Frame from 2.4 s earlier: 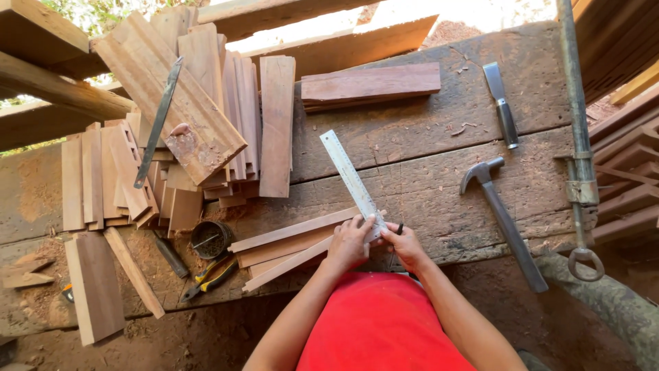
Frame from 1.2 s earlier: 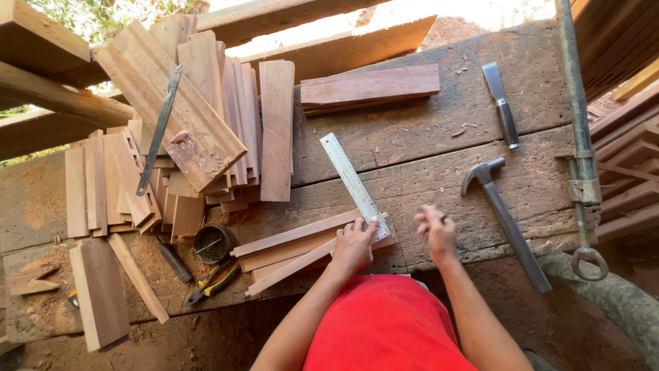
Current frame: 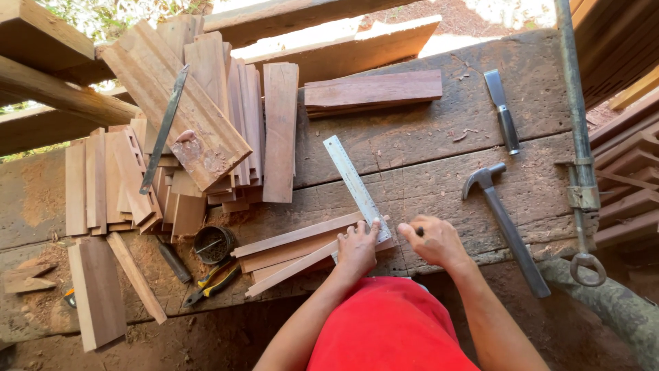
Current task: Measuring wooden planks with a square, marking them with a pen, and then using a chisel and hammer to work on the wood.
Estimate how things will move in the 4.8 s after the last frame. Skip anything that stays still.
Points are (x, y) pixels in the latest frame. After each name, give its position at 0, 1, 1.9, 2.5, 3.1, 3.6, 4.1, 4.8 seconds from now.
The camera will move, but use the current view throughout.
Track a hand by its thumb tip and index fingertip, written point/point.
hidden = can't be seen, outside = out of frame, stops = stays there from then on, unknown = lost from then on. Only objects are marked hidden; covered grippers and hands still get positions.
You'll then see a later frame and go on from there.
metal try square: (358, 192) (410, 195) (370, 202) (365, 202) stops
black marking pen: (419, 231) (456, 245) (410, 246) (408, 243) (408, 242) (408, 244) (408, 243) (406, 226)
narrow wooden plank: (312, 259) (325, 259) (323, 263) (318, 267) stops
left hand: (369, 254)/(376, 221) (336, 267)/(330, 252) (372, 265)/(385, 231) (370, 264)/(381, 230) stops
right hand: (401, 228)/(404, 228) (439, 244)/(434, 239) (395, 247)/(389, 245) (393, 247)/(389, 240) (393, 247)/(388, 240) (392, 248)/(386, 239) (393, 248)/(387, 239) (405, 222)/(402, 214)

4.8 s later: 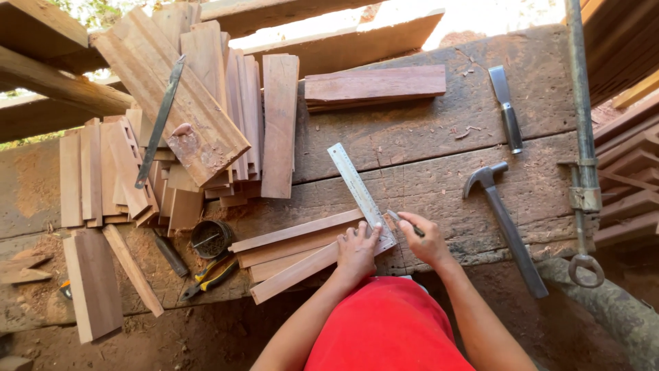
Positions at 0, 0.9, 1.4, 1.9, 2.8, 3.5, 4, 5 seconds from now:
metal try square: (361, 197) (357, 199) (355, 202) (351, 203) (352, 201) (366, 175) (390, 147) (375, 154)
black marking pen: (406, 224) (409, 238) (406, 245) (393, 226) (454, 171) (434, 138) stops
black-handled chisel: (507, 108) (507, 108) (507, 108) (507, 108) (507, 108) (507, 108) (507, 108) (494, 103)
narrow wooden plank: (316, 264) (315, 264) (313, 265) (311, 265) (306, 267) (304, 262) (321, 251) (312, 262)
left hand: (369, 263)/(379, 226) (368, 267)/(377, 228) (370, 269)/(376, 228) (368, 265)/(374, 228) (354, 265)/(358, 236) (354, 259)/(342, 237) (336, 254)/(324, 232) (331, 264)/(321, 243)
right hand: (405, 220)/(402, 212) (401, 237)/(401, 230) (401, 242)/(400, 234) (394, 226)/(392, 217) (440, 189)/(450, 167) (415, 204)/(409, 198) (440, 168)/(443, 153) (491, 133)/(513, 115)

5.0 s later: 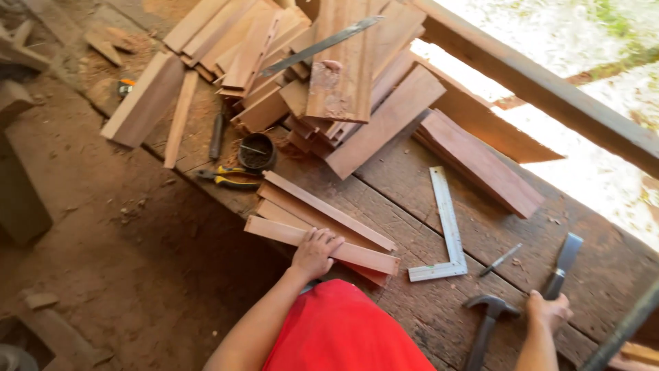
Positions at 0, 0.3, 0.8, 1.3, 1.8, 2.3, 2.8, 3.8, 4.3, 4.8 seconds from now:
black-handled chisel: (559, 273) (569, 276) (475, 274) (399, 263) (325, 237) (326, 222) (358, 215) (464, 267) (404, 268) (294, 227)
narrow wooden plank: (321, 245) (325, 245) (321, 246) (289, 269) (253, 297) (281, 292) (287, 317) (323, 246) (298, 229) (273, 235)
bunch of tenoned wooden planks: (325, 217) (325, 217) (325, 217) (325, 217) (320, 203) (327, 202) (335, 199) (325, 190) stops
left hand: (332, 260)/(341, 239) (337, 261)/(344, 239) (335, 260)/(343, 239) (304, 280)/(302, 253) (263, 303)/(258, 280) (285, 321)/(280, 312) (294, 354)/(287, 340) (341, 256)/(346, 235) (323, 236)/(323, 215) (342, 224)/(337, 215)
right hand: (533, 290)/(561, 295) (546, 291)/(563, 293) (466, 273)/(469, 277) (406, 288)/(411, 296) (369, 259)/(379, 253) (364, 235)/(374, 226) (375, 230)/(387, 220) (448, 278)/(462, 279) (416, 285)/(423, 272) (445, 294)/(463, 283)

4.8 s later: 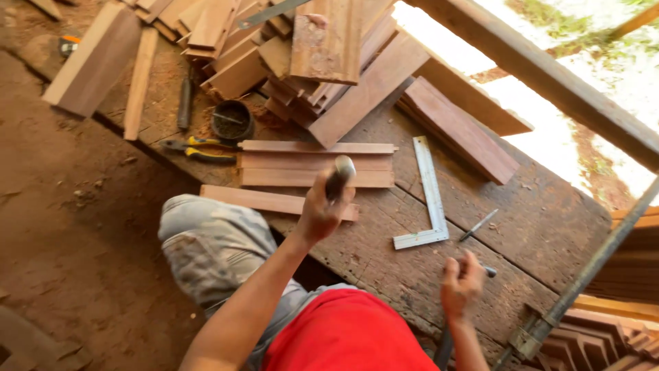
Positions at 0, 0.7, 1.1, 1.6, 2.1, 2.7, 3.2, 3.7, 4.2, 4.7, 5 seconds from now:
black-handled chisel: (339, 179) (359, 194) (379, 207) (332, 184) (237, 163) (257, 164) (298, 182) (394, 194) (402, 197) (418, 178) (418, 170)
claw hammer: (447, 340) (465, 293) (464, 288) (440, 290) (440, 290) (440, 290) (440, 290) (440, 290) (450, 294) (451, 285) (453, 284)
narrow wooden plank: (279, 203) (279, 203) (279, 203) (279, 203) (291, 222) (292, 205) (315, 208) (309, 201) stops
left hand: (350, 194)/(345, 184) (366, 207)/(369, 186) (379, 223)/(390, 204) (351, 190)/(343, 167) (229, 173)/(199, 159) (260, 171)/(236, 152) (308, 191)/(296, 166) (399, 206)/(401, 187) (404, 213)/(412, 194) (419, 196)/(425, 174) (418, 189)/(423, 164)
right hand: (447, 263)/(463, 252) (457, 290)/(477, 285) (460, 287)/(482, 282) (408, 261)/(420, 244) (351, 255)/(355, 232) (362, 221)/(359, 200) (373, 217)/(374, 195) (454, 261)/(474, 251) (444, 276)/(469, 266) stops

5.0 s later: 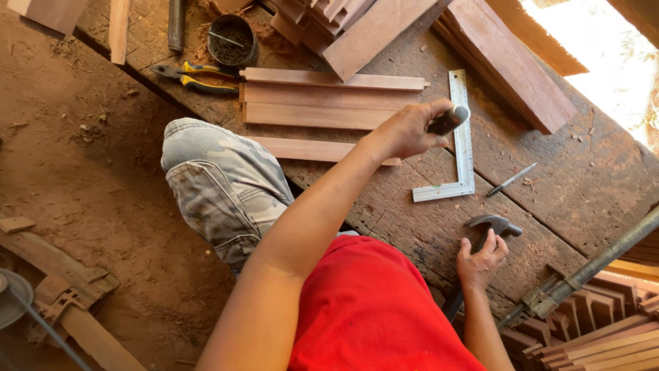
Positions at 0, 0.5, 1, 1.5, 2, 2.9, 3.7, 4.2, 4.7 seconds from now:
black-handled chisel: (449, 121) (437, 157) (435, 146) (434, 152) (430, 150) (423, 156) (430, 146) stops
claw hammer: (474, 258) (471, 255) (477, 259) (515, 232) (537, 208) hidden (540, 247) (474, 262) (511, 257)
left hand: (446, 144)/(456, 113) (433, 173)/(447, 154) (433, 164)/(447, 144) (435, 165)/(447, 147) (429, 166)/(440, 149) (422, 170)/(434, 154) (432, 167)/(443, 148) (430, 159)/(439, 135) (430, 162)/(441, 138)
right hand: (465, 240)/(492, 230) (464, 238)/(492, 228) (469, 255)/(488, 256) (489, 227)/(491, 224) (484, 213)/(487, 207) (492, 236)/(532, 217) (457, 242)/(480, 214) (448, 263)/(452, 248) (464, 252)/(478, 229)

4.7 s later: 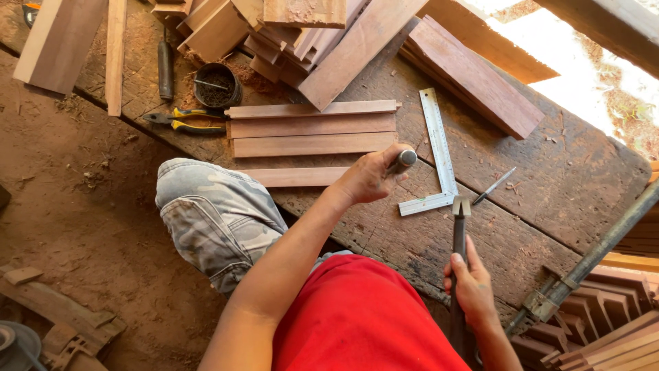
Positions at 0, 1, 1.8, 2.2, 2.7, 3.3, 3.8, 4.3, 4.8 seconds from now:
claw hammer: (458, 258) (426, 213) (460, 239) (462, 238) (460, 241) (464, 239) (565, 231) (497, 200) (432, 198)
left hand: (406, 176)/(411, 153) (405, 191)/(413, 166) (408, 174)/(414, 153) (408, 176)/(414, 156) (406, 181)/(415, 163) (408, 178)/(413, 159) (405, 181)/(412, 164) (399, 184)/(412, 167) (401, 188)/(412, 168)
right hand: (455, 257)/(466, 233) (428, 239)/(441, 204) (451, 253)/(473, 224) (453, 253)/(474, 223) (451, 253)/(471, 223) (455, 251)/(476, 221) (505, 242)/(525, 225) (485, 246)/(504, 220) (437, 236)/(449, 202)

